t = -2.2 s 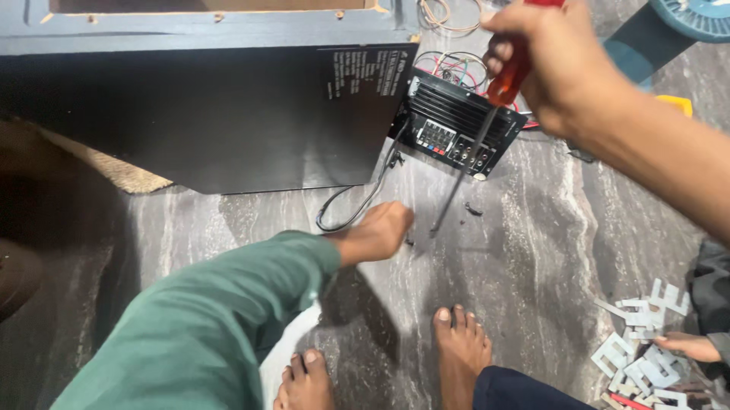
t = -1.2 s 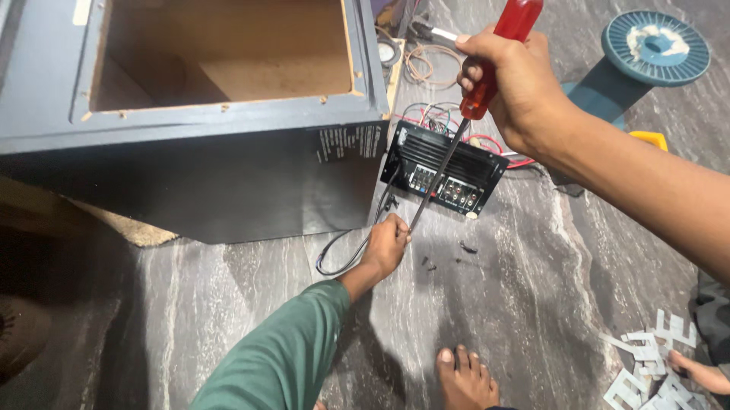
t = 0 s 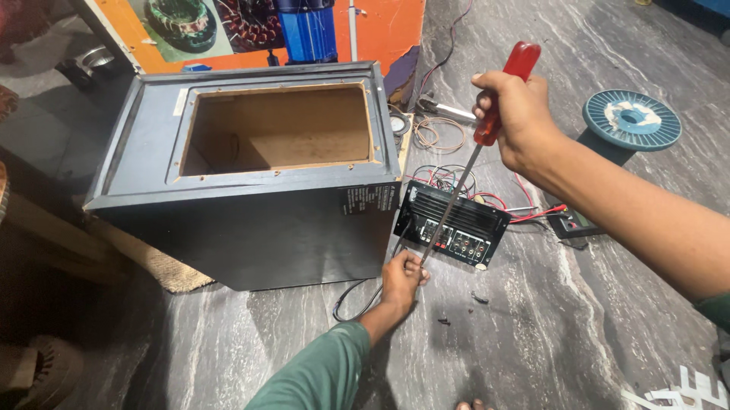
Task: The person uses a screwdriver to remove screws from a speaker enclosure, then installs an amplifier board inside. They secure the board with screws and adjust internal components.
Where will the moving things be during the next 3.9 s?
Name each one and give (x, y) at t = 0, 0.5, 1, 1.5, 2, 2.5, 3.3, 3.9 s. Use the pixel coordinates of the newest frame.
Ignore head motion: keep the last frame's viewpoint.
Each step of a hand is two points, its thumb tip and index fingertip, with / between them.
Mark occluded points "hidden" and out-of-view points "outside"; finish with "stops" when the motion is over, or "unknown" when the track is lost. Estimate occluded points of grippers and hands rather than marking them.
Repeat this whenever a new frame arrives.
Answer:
long red-handled screwdriver: (480, 145) (491, 137) (514, 99) (536, 94) (532, 92) (540, 93) (564, 3) outside
small dark screw: (420, 268) (427, 256) (426, 224) (429, 220) (430, 222) (436, 225) (495, 159) hidden
left hand: (420, 269)/(421, 264) (423, 257)/(425, 254) (431, 227)/(425, 221) (433, 223)/(428, 215) (434, 223)/(429, 214) (439, 224)/(435, 217) (488, 161)/(486, 149) (562, 110)/(563, 97)
right hand: (478, 81)/(488, 87) (493, 68)/(504, 75) (529, 20)/(545, 27) (558, 13)/(570, 20) (549, 14)/(562, 22) (559, 19)/(572, 24) outside outside

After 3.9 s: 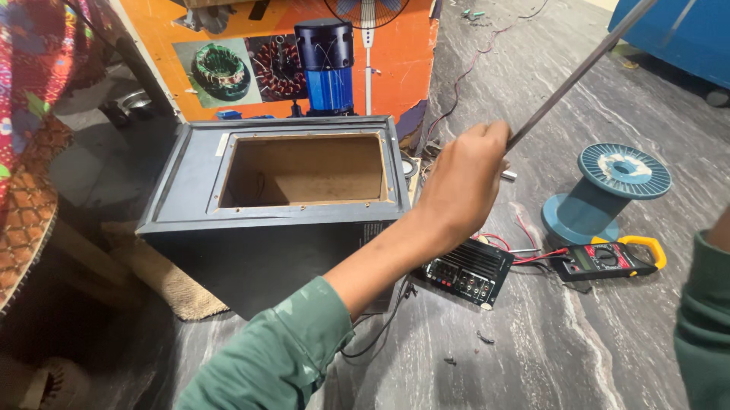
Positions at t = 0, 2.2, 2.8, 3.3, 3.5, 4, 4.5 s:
long red-handled screwdriver: (610, 41) (354, 45) (342, 50) hidden hidden hidden hidden
left hand: (495, 160)/(493, 150) (338, 230)/(339, 221) (323, 260)/(333, 253) (315, 278)/(322, 271) (314, 293)/(326, 282) (306, 308)/(320, 301) (304, 307)/(318, 302)

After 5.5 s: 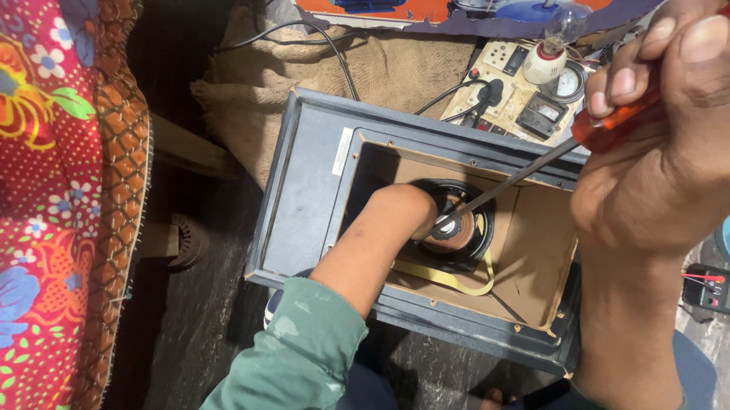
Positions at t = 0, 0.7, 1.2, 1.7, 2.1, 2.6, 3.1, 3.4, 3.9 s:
long red-handled screwdriver: hidden (494, 145) (366, 154) (366, 160) (374, 173) (404, 138) (207, 250) (261, 143) (199, 100)
left hand: (415, 232)/(424, 226) (399, 225)/(404, 221) (425, 166)/(431, 158) (425, 112)/(435, 101) (392, 194)/(404, 194) (425, 68)/(419, 45) (383, 34)/(375, 4) outside outside

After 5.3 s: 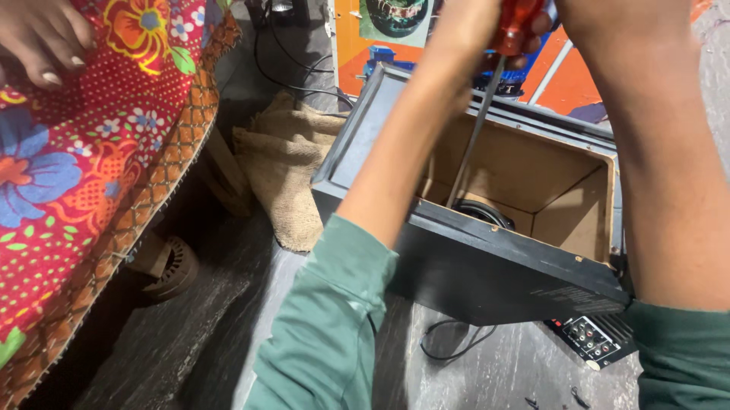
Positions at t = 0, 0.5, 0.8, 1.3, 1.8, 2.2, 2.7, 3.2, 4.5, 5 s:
long red-handled screwdriver: (505, 55) (512, 68) (521, 39) outside (503, 40) (457, 23) (463, 27) (476, 45) (508, 69) (475, 77)
left hand: outside/(533, 10) outside/(540, 41) outside/(543, 18) outside outside outside outside/(484, 15) outside (468, 70)/(458, 73) (487, 71)/(463, 69)

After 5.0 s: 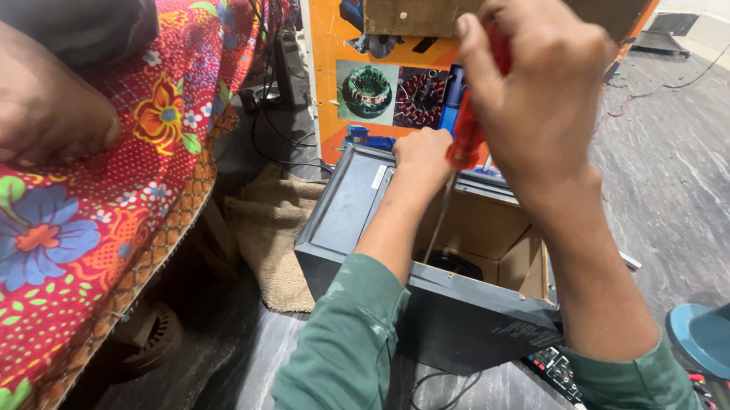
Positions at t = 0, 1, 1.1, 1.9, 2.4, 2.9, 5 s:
long red-handled screwdriver: (459, 167) (484, 166) (478, 165) (457, 150) (424, 165) (404, 171) hidden
left hand: (460, 151)/(443, 149) (444, 146)/(437, 149) (446, 148)/(437, 151) (446, 145)/(436, 150) (453, 152)/(436, 149) (444, 151)/(435, 151) (399, 294)/(394, 285)
right hand: (459, 26)/(485, 30) outside/(492, 17) outside/(477, 13) (481, 51)/(458, 4) (442, 26)/(459, 18) (428, 69)/(434, 24) unknown

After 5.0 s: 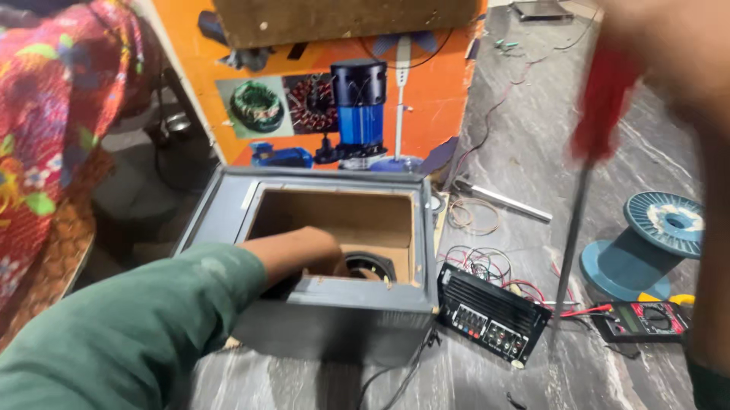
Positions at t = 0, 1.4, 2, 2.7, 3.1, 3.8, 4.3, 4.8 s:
long red-handled screwdriver: hidden (497, 308) (442, 409) (442, 409) (442, 409) (442, 409) (442, 409) outside
left hand: (338, 294)/(334, 286) (343, 317)/(333, 309) (334, 287)/(339, 278) (494, 407)/(489, 404) outside (457, 357)/(455, 379) (465, 365)/(473, 366) outside/(447, 405)

